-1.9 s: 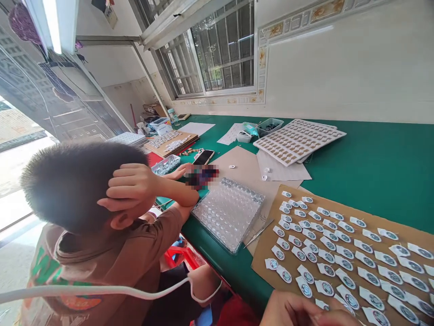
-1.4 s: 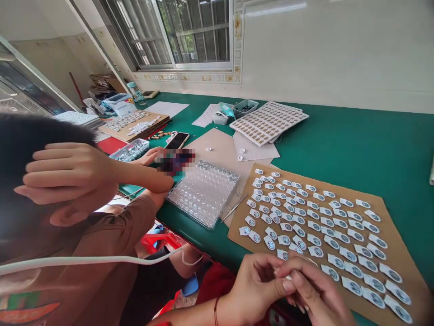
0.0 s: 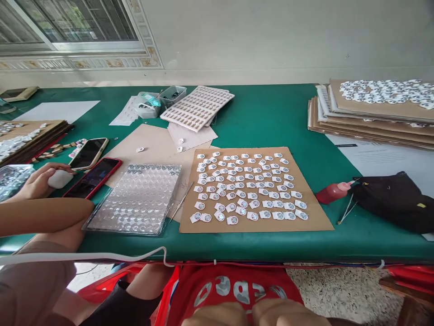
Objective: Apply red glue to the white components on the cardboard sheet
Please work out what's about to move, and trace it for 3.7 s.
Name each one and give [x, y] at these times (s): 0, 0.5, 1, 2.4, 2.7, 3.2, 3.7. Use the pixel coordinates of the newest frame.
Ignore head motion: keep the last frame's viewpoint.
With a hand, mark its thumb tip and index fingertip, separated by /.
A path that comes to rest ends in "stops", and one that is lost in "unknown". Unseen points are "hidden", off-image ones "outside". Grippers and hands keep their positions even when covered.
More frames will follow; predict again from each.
white earbud: hidden [250, 279] [246, 266] [251, 263] [252, 258] [253, 259] [239, 253]

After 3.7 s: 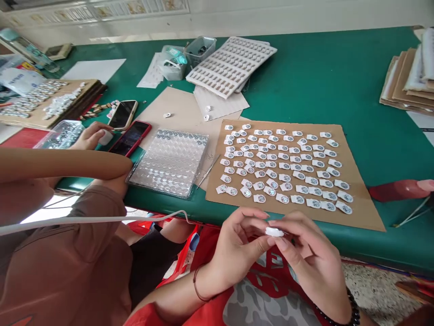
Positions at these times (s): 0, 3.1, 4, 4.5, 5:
red glue bottle: [399, 189] [401, 186] [399, 145] [397, 115] [376, 122]
metal tweezers: [210, 169] [210, 169] [216, 160] [206, 144] [204, 154]
right hand: [278, 238]/[270, 228] [371, 187]/[404, 183] unknown

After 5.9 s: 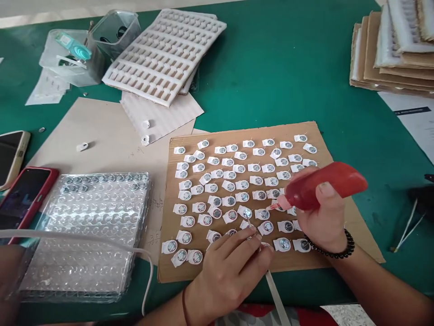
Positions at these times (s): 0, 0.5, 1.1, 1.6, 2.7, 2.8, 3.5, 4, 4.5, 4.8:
red glue bottle: [320, 187] [305, 193] [283, 207] [280, 208] [281, 210] [281, 210] [282, 209] [283, 209] [285, 208] [285, 206]
metal tweezers: [271, 283] [274, 280] [279, 283] stops
right hand: [321, 182]/[297, 181] [292, 194]/[282, 188] [258, 213]/[266, 211] [255, 213]/[264, 209] [256, 216]/[264, 210] [255, 216]/[263, 209] [255, 213]/[263, 202] [256, 212]/[264, 206] [259, 210]/[264, 202] [258, 210]/[268, 209]

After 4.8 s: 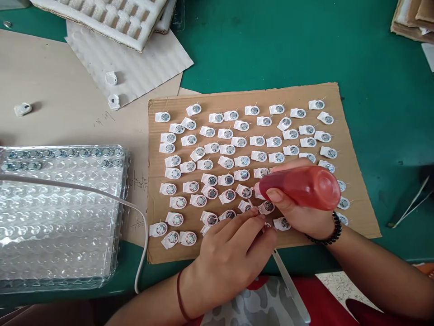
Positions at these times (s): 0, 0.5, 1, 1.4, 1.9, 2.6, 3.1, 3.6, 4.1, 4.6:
red glue bottle: [300, 187] [301, 185] [301, 184] [337, 171] [338, 188] [330, 187] [304, 183] [296, 185] [297, 188] [298, 189]
metal tweezers: [281, 264] [280, 264] [278, 264] [237, 243] [235, 173] [219, 167] stops
left hand: [267, 232]/[276, 231] [266, 234]/[275, 231] [262, 230]/[274, 230] [239, 213]/[259, 213] [245, 186]/[252, 184] [246, 182]/[242, 178] [245, 181]/[242, 179] [243, 182]/[242, 181] stops
right hand: [262, 191]/[275, 190] [262, 188]/[276, 186] [261, 189]/[274, 187] [307, 173]/[302, 173] [309, 187]/[299, 178] [302, 187]/[296, 189] [269, 188]/[277, 188] [261, 193]/[272, 185] [262, 198]/[275, 192] [261, 196]/[273, 196]

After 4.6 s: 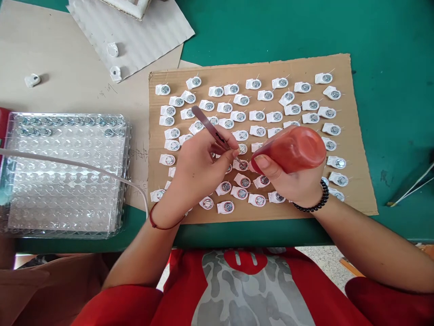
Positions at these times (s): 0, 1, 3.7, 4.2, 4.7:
red glue bottle: [288, 150] [291, 148] hidden [379, 103] outside
metal tweezers: [213, 130] [212, 131] [212, 130] [214, 135] [70, 103]
left hand: [235, 152]/[236, 150] [238, 152]/[237, 150] [237, 153]/[236, 151] [237, 152]/[236, 150] [155, 107]/[124, 85]

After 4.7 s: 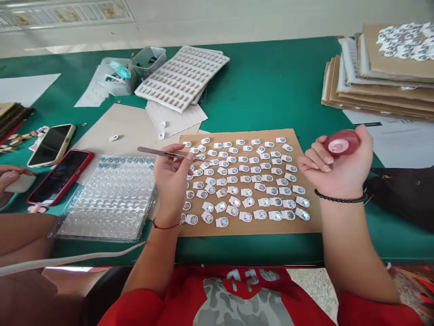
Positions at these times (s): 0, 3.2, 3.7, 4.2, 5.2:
red glue bottle: [340, 144] [315, 134] hidden hidden hidden
metal tweezers: [166, 154] hidden [227, 186] [224, 183] [200, 163]
right hand: [364, 126]/[329, 145] [329, 117]/[310, 139] unknown

